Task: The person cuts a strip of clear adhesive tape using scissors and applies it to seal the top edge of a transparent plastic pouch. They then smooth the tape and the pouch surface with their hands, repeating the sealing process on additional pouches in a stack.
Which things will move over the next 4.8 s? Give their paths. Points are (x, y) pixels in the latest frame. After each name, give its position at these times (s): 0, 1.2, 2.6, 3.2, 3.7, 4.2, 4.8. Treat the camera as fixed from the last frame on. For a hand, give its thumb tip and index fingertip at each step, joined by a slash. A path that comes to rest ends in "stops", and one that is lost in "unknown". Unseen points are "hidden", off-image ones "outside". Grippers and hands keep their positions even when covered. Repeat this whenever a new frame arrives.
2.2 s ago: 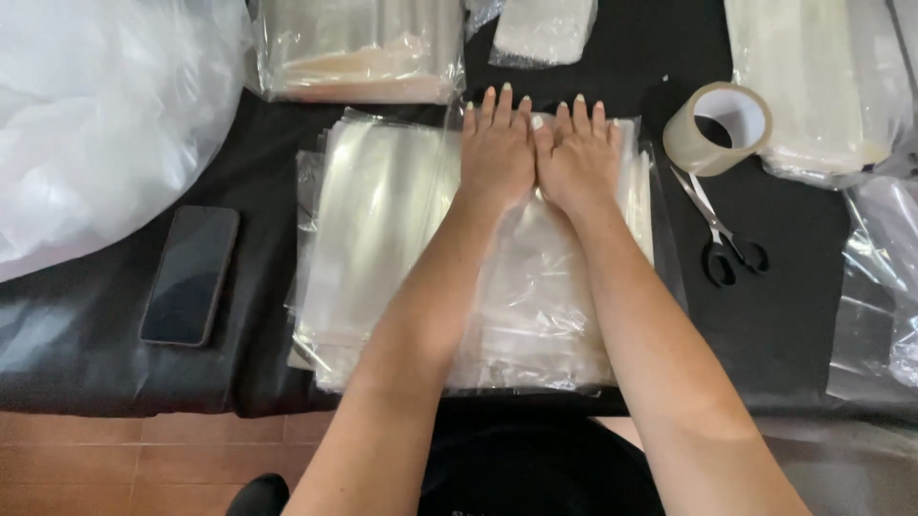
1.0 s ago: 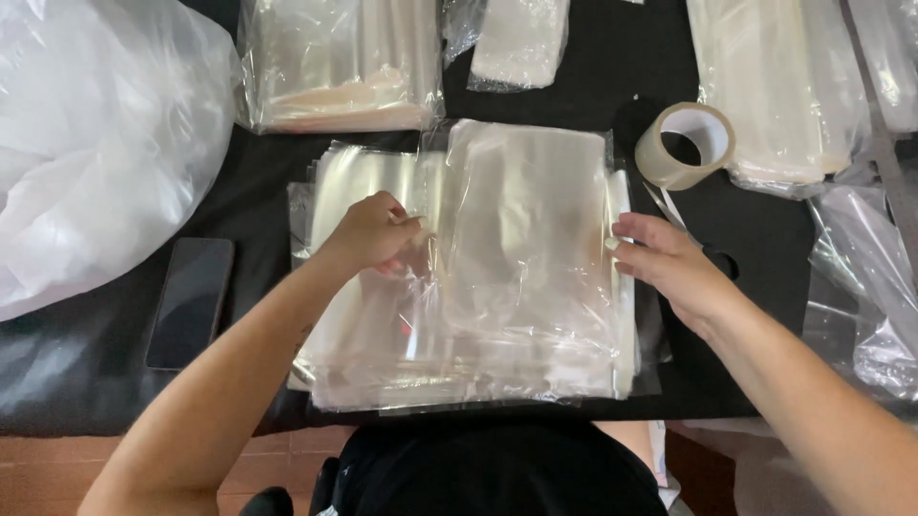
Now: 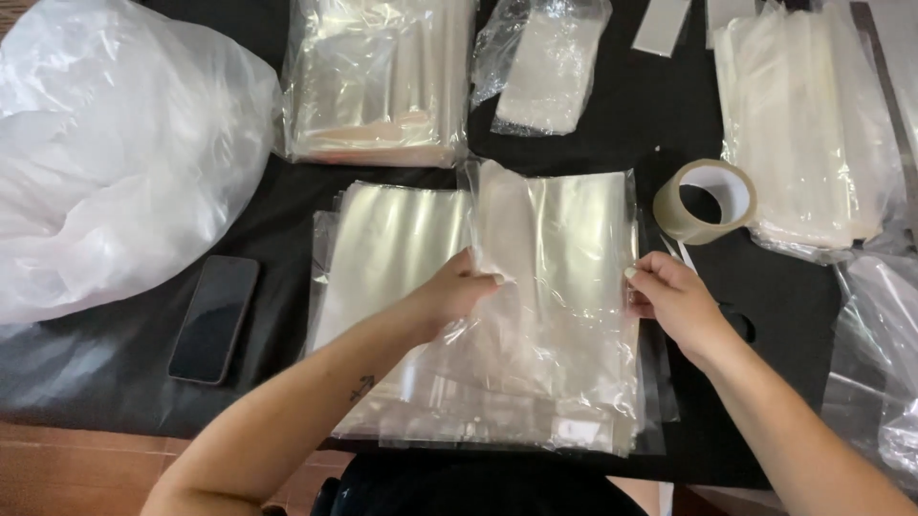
large packet of clear pouches: (552, 294) (669, 247) (471, 10) (390, 75) (394, 77) (422, 120) (422, 120)
small yellowish packet of pouches: (361, 72) (352, 98) (205, 3) (240, 28) (267, 47) (332, 78) (345, 124)
left hand: (498, 282)/(478, 263) (442, 106)/(383, 47) outside unknown
right hand: (631, 271)/(625, 278) (667, 259)/(677, 245) (474, 24)/(474, 34) (381, 67)/(442, 64) (422, 50)/(445, 28) (577, 176)/(579, 134) (575, 430)/(563, 384)

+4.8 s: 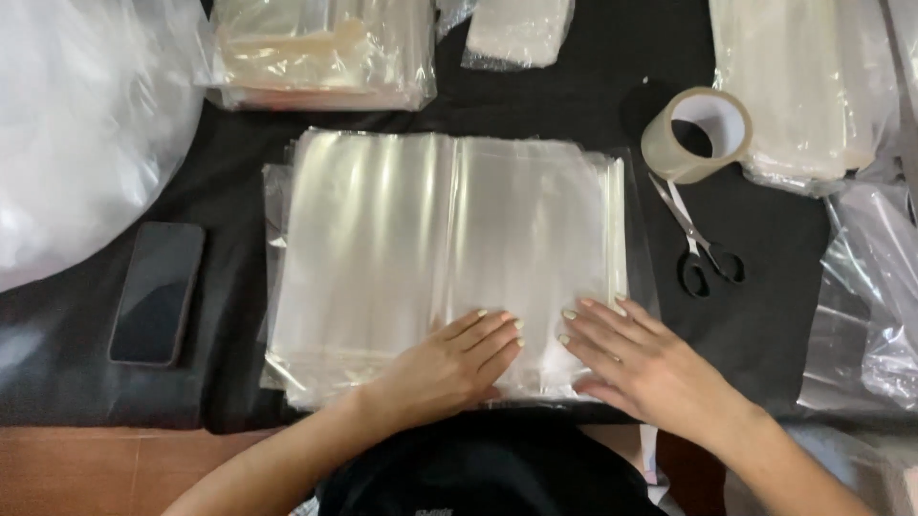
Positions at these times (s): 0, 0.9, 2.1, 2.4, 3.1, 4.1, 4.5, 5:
left hand: (501, 390)/(517, 346) (508, 353)/(506, 348) (560, 360)/(567, 343) (556, 344)/(561, 338) (533, 337)/(562, 325) (529, 326)/(546, 328) (564, 360)/(569, 327) (557, 340)/(560, 331)
right hand: (577, 389)/(563, 342) (593, 329)/(581, 320) (587, 341)/(587, 343) (588, 331)/(586, 336) (605, 367)/(588, 356) (618, 364)/(587, 352) (590, 353)/(603, 345) (590, 335)/(590, 330)

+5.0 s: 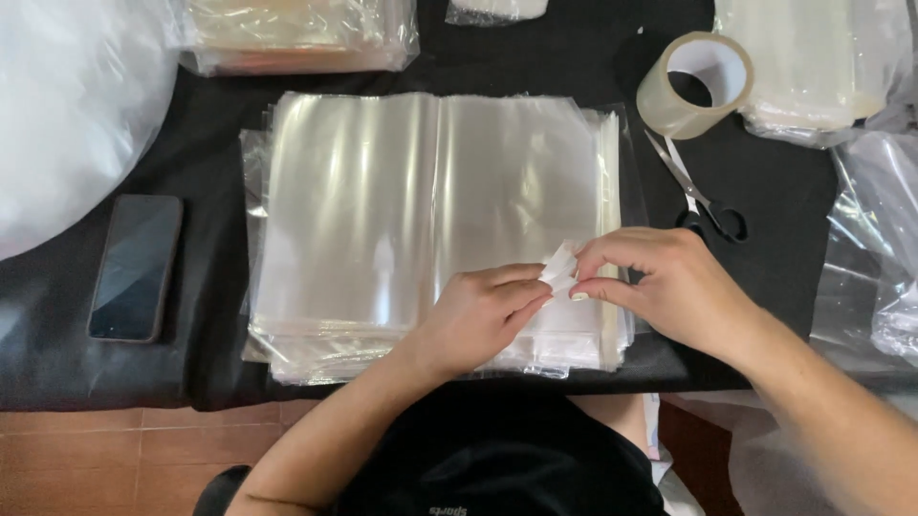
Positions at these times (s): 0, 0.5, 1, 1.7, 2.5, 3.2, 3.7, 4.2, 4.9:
left hand: (545, 300)/(548, 292) (542, 297)/(544, 291) (523, 280)/(523, 266) (520, 282)/(514, 267) (528, 299)/(559, 289) (555, 322)/(554, 295) (535, 289)/(537, 287) (514, 288)/(544, 271) (516, 274)/(521, 253)
right hand: (578, 290)/(577, 284) (585, 278)/(577, 256) (584, 274)/(575, 240) (578, 266)/(566, 232) (577, 254)/(579, 214) (588, 308)/(589, 304) (588, 325)/(586, 297) (589, 311)/(588, 308) (595, 347)/(565, 315)

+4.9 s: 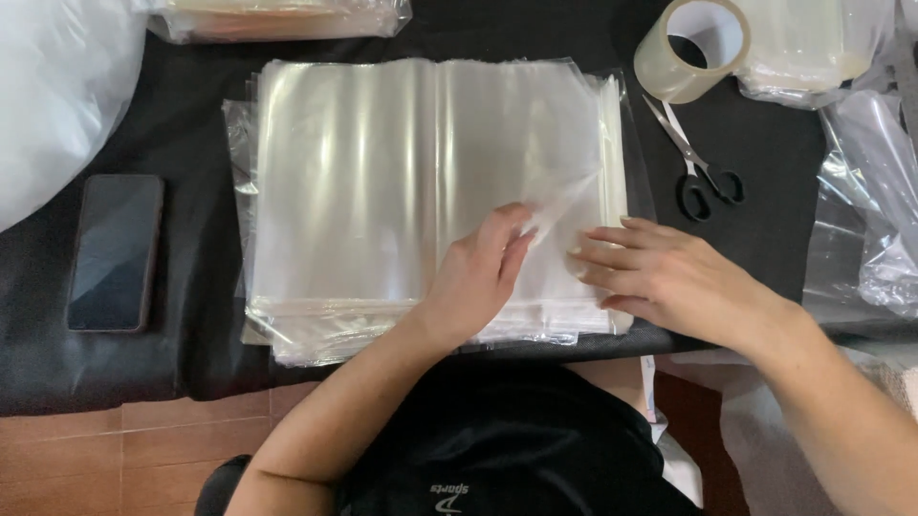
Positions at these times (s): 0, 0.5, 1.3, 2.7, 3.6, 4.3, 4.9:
left hand: (527, 239)/(532, 216) (563, 276)/(552, 244) (506, 255)/(563, 213) (512, 242)/(557, 222) (539, 254)/(544, 255) (522, 245)/(543, 226) (544, 259)/(549, 254)
right hand: (607, 308)/(575, 278) (583, 260)/(596, 249) (605, 306)/(579, 269) (605, 288)/(590, 276) (583, 266)/(597, 257) (592, 282)/(594, 284) (574, 243)/(579, 241)

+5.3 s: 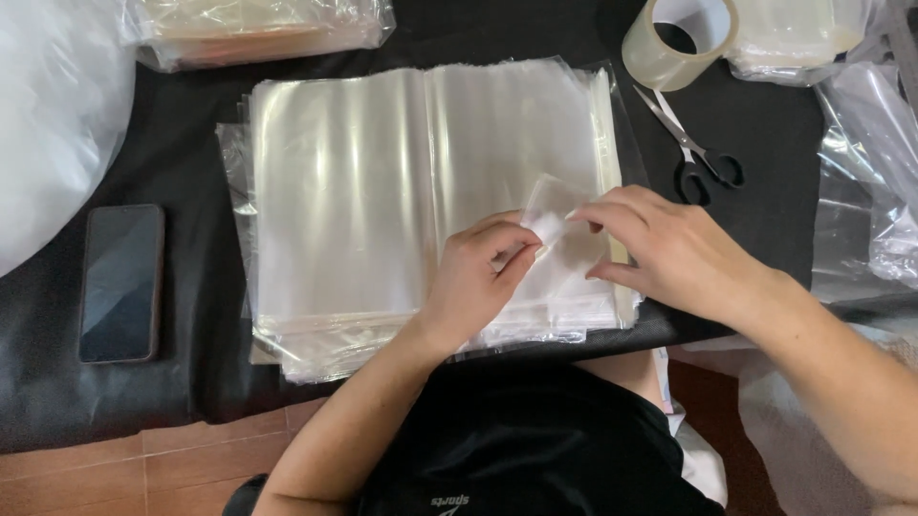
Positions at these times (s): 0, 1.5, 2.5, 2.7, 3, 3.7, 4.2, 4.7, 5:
left hand: (536, 248)/(538, 241) (531, 255)/(555, 247) (531, 254)/(557, 242) (545, 258)/(551, 248) (541, 251)/(544, 251) (523, 251)/(543, 247) (552, 267)/(556, 263) (526, 262)/(562, 251) (560, 284)/(556, 264)
right hand: (595, 269)/(580, 217) (584, 270)/(585, 264) (583, 250)/(581, 252) (576, 240)/(573, 241) (582, 238)/(572, 193) (614, 279)/(614, 293) (581, 257)/(579, 241) (604, 270)/(601, 268) (592, 255)/(600, 256)

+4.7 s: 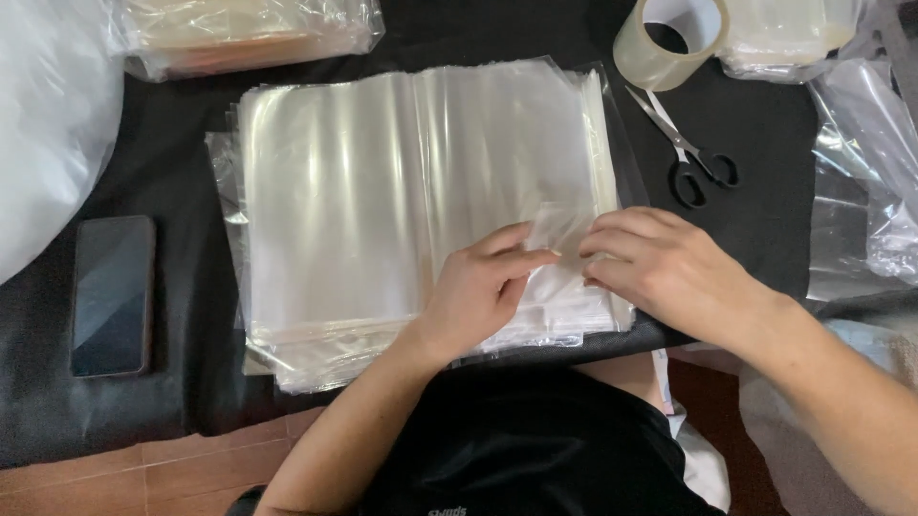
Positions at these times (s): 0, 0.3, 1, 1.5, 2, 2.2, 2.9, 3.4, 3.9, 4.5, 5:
left hand: (520, 268)/(555, 256) (554, 290)/(550, 270) (529, 268)/(532, 264) (553, 292)/(554, 277) (531, 271)/(550, 265) (514, 269)/(575, 252) (542, 280)/(550, 273) (541, 276)/(542, 274) (528, 270)/(536, 270) (547, 285)/(550, 259) (547, 286)/(551, 260)
right hand: (598, 275)/(595, 274) (586, 260)/(594, 261) (589, 283)/(578, 265) (584, 270)/(586, 270) (584, 293)/(576, 284) (579, 280)/(585, 278) (577, 259)/(594, 260) (581, 273)/(582, 259) (586, 279)/(591, 274) (575, 257)/(584, 255) (588, 260)/(593, 263)

